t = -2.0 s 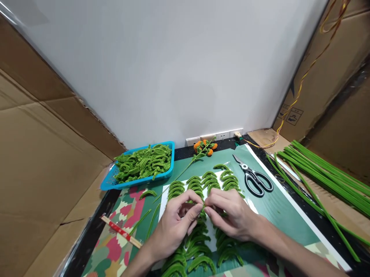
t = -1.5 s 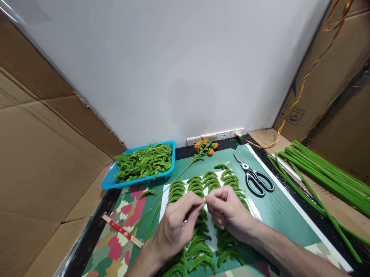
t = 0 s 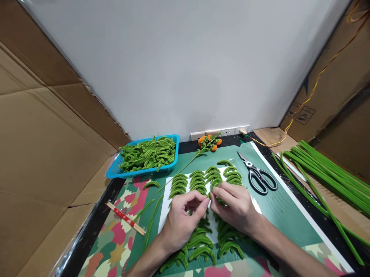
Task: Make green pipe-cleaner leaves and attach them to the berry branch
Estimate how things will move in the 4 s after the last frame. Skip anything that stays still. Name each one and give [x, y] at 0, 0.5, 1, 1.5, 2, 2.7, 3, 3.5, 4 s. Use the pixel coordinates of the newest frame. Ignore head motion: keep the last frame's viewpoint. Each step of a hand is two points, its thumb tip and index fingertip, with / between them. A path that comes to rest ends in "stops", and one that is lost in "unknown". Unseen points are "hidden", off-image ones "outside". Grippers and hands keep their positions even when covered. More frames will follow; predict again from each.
right hand: [213, 193]/[213, 202] [213, 196]/[213, 206] [214, 202]/[218, 214] [213, 196]/[212, 200] [213, 197]/[211, 201] stops

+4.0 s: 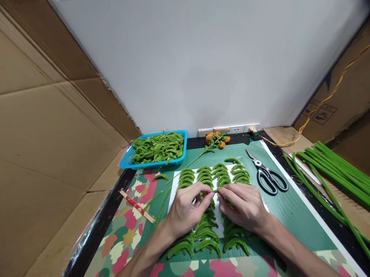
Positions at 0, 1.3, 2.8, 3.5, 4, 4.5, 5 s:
green pipe-cleaner leaf: [214, 192] [218, 158] [207, 161] [220, 159] [221, 162] stops
left hand: [211, 194]/[212, 196] [218, 158]/[216, 160] [205, 164]/[206, 163] [221, 154]/[219, 155] [222, 157]/[220, 159] [214, 151]/[217, 148] [153, 158]/[159, 151]
right hand: [220, 193]/[217, 195] [241, 163]/[239, 169] [254, 159]/[254, 162] [257, 157]/[255, 158] [257, 157]/[255, 159] [259, 157]/[257, 158] [268, 155]/[265, 157]

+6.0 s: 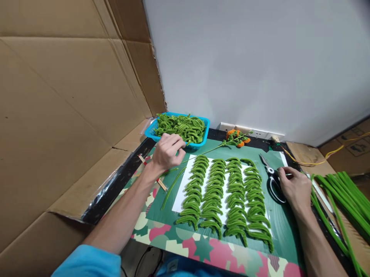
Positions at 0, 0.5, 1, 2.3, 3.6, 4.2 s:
left hand: [181, 147]/[183, 150] [178, 147]/[180, 151] [176, 159]/[170, 163] [189, 149]/[185, 149] [191, 148]/[190, 147] [195, 149]/[195, 147]

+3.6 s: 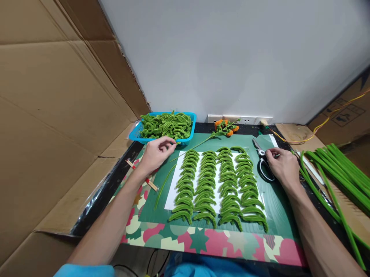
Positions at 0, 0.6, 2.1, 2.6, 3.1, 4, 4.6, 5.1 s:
left hand: [176, 146]/[175, 145] [179, 146]/[180, 144] [170, 140]/[172, 145] [171, 144]/[174, 149] [169, 143]/[172, 148] [172, 145]/[175, 150] [173, 147]/[177, 157] [172, 146]/[180, 156]
right hand: [267, 151]/[266, 153] [266, 151]/[264, 153] [239, 145]/[236, 149] [238, 151]/[236, 148] [239, 147]/[236, 150] [245, 151]/[245, 152] [249, 163]/[248, 165] [247, 169]/[246, 171]

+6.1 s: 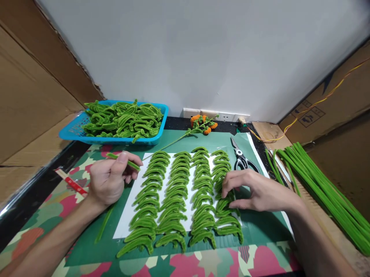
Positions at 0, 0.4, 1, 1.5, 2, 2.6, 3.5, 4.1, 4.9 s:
left hand: [129, 153]/[140, 167] [131, 152]/[140, 168] [128, 153]/[140, 167] [128, 154]/[140, 168] [125, 154]/[131, 175] [125, 151]/[131, 167] [128, 152]/[129, 171] [127, 152]/[130, 170] [129, 153]/[133, 169]
right hand: [228, 208]/[223, 203] [231, 226]/[225, 228] [240, 250]/[232, 256] [227, 207]/[223, 209] [207, 162]/[198, 153] [209, 180]/[200, 168] [211, 194]/[204, 191] [206, 214]/[200, 210] [205, 233]/[208, 239]

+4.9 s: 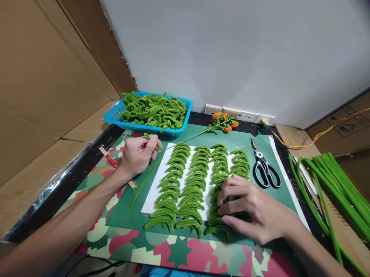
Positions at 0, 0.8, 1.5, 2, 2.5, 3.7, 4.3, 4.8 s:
left hand: [160, 137]/[160, 153] [158, 137]/[158, 155] [156, 136]/[152, 157] [156, 136]/[153, 156] unknown
right hand: [223, 220]/[225, 226] [225, 232]/[228, 239] [242, 158]/[233, 149] [238, 162]/[231, 156] [237, 165]/[230, 159] [244, 231]/[243, 216] [260, 239]/[249, 238] [256, 237]/[247, 240]

